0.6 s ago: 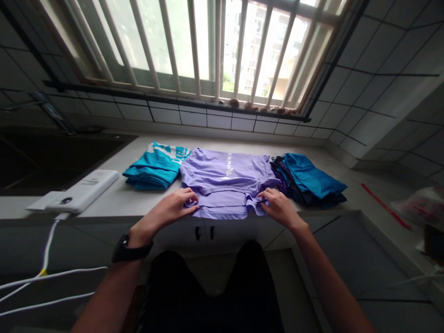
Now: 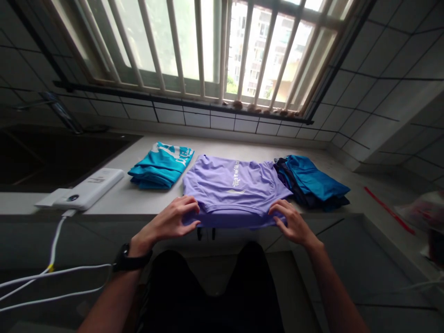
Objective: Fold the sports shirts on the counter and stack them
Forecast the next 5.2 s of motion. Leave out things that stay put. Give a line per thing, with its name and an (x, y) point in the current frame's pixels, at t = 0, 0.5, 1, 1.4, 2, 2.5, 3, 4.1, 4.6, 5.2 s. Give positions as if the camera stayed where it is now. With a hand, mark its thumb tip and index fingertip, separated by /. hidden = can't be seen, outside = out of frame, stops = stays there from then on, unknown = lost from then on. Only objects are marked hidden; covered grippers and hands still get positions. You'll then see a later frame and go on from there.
lavender sports shirt: (234, 190) (233, 182) (231, 176) (233, 180) (231, 181) (229, 180) (228, 180) (229, 183) (230, 188) (218, 188)
left hand: (198, 219)/(198, 217) (205, 186)/(210, 186) (200, 170)/(206, 173) (195, 189)/(198, 192) (201, 179)/(201, 172) (198, 179)/(202, 173) (198, 180)/(201, 173) (209, 208)/(207, 194) (191, 214)/(201, 212) (195, 165)/(188, 154)
right hand: (274, 216)/(269, 218) (253, 190)/(249, 184) (268, 178)/(260, 176) (277, 193)/(267, 190) (257, 183)/(259, 177) (250, 171)/(254, 166) (241, 181)/(252, 176) (238, 188)/(240, 176) (251, 219)/(235, 211) (250, 166)/(249, 153)

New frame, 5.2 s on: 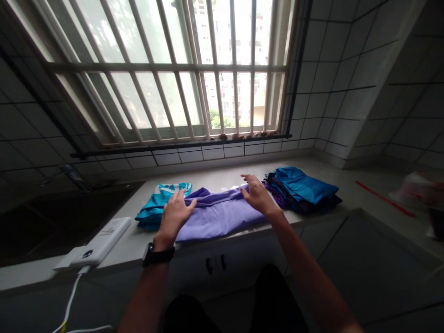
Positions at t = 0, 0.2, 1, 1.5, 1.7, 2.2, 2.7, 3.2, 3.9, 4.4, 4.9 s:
lavender sports shirt: (219, 214) (222, 212) (225, 215) (233, 213) (229, 216) (225, 207) (222, 209) (164, 172) (166, 199) (164, 201) (163, 202)
left hand: (194, 197)/(187, 189) (203, 212)/(204, 205) (216, 222)/(210, 228) (206, 241)/(218, 236) (209, 235)/(213, 225) (212, 205)/(211, 197) (214, 213)/(207, 204) (154, 186)/(140, 181) (165, 198)/(168, 192) unknown
right hand: (243, 188)/(239, 176) (237, 209)/(234, 201) (236, 197)/(228, 192) (248, 241)/(234, 236) (248, 237)/(238, 237) (241, 200)/(233, 200) (237, 206)/(236, 196) (186, 158)/(177, 150) (172, 204)/(171, 198) (181, 218)/(180, 210) (226, 215)/(226, 216)

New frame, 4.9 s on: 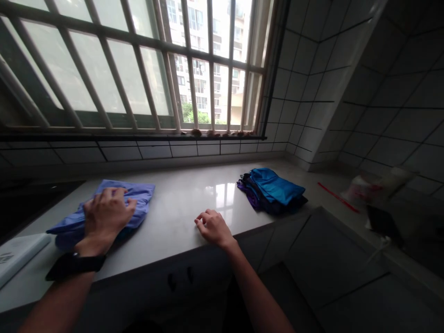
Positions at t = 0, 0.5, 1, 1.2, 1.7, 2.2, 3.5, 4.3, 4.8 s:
blue PEAK sports shirt: (276, 186) (276, 186) (276, 186) (276, 185) (262, 171) (194, 203) (193, 208) stops
left hand: (134, 197)/(130, 194) (175, 208)/(182, 205) (174, 209)/(181, 204) (174, 209)/(181, 204) (174, 209)/(180, 205) (173, 205)/(178, 202) (157, 199)/(160, 197) (149, 198)/(154, 195) (179, 207)/(184, 201)
right hand: (195, 222)/(195, 223) (196, 223)/(197, 226) (233, 198)/(232, 191) (263, 185)/(269, 181) (258, 143)/(260, 146) (212, 166)/(216, 168) (217, 196)/(214, 187) (223, 185)/(224, 184) (201, 200)/(200, 185)

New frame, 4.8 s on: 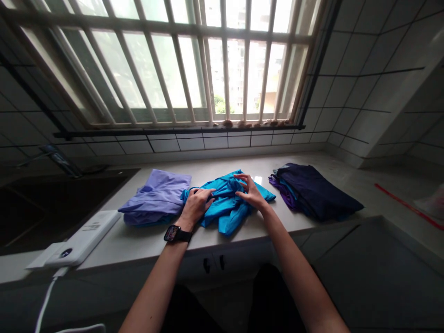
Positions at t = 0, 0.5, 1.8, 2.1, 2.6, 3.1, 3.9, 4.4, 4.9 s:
blue PEAK sports shirt: (229, 201) (224, 201) (230, 208) (231, 205) (231, 207) (231, 210) (234, 211) stops
left hand: (213, 198)/(217, 192) (191, 188)/(193, 187) (212, 203)/(213, 194) (210, 199)/(210, 199) (209, 198)/(210, 199) (210, 198)/(210, 199) (210, 197)/(211, 194) (213, 199)/(212, 196) (213, 203)/(211, 205)
right hand: (235, 193)/(233, 178) (247, 183)/(246, 183) (239, 194)/(237, 190) (247, 180)/(244, 179) (250, 177)/(249, 172) (248, 188)/(241, 180) (256, 185)/(250, 188) (250, 187)/(245, 187) (248, 184)/(243, 192)

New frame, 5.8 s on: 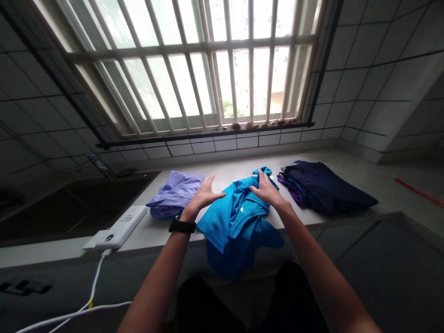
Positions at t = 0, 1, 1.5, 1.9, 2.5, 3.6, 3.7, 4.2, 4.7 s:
blue PEAK sports shirt: (236, 220) (235, 223) (237, 236) (225, 226) (261, 237) (237, 231) (236, 233) (235, 221) (235, 222)
left hand: (225, 194)/(217, 177) (232, 204)/(230, 174) (237, 197)/(237, 189) (213, 179)/(204, 176) (245, 221)/(243, 210) (210, 192)/(206, 200) (216, 204)/(210, 205) (207, 174)/(206, 176) (201, 194)/(199, 193)
right hand: (250, 184)/(255, 172) (255, 182)/(258, 188) (256, 172)/(242, 194) (249, 193)/(251, 193) (259, 182)/(260, 185) (262, 179)/(256, 178) (261, 183)/(256, 182) (260, 177)/(256, 173) (249, 195)/(251, 188)

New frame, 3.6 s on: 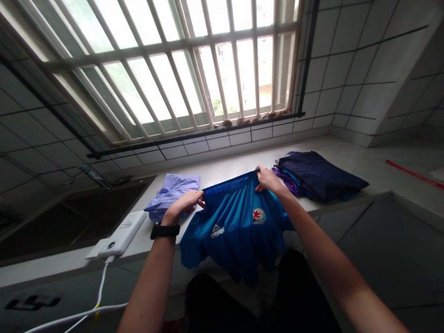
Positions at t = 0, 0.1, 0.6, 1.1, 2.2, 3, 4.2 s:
blue PEAK sports shirt: (236, 227) (236, 228) (234, 217) (234, 218) (235, 214) stops
left hand: (206, 191)/(202, 200) (213, 203)/(207, 204) (201, 174)/(201, 176) (198, 194)/(196, 193) (224, 187)/(219, 183) stops
right hand: (256, 173)/(251, 173) (256, 178)/(251, 177) (255, 171)/(250, 168) (245, 190)/(247, 183) (247, 172)/(250, 168) (293, 177)/(290, 173) unknown

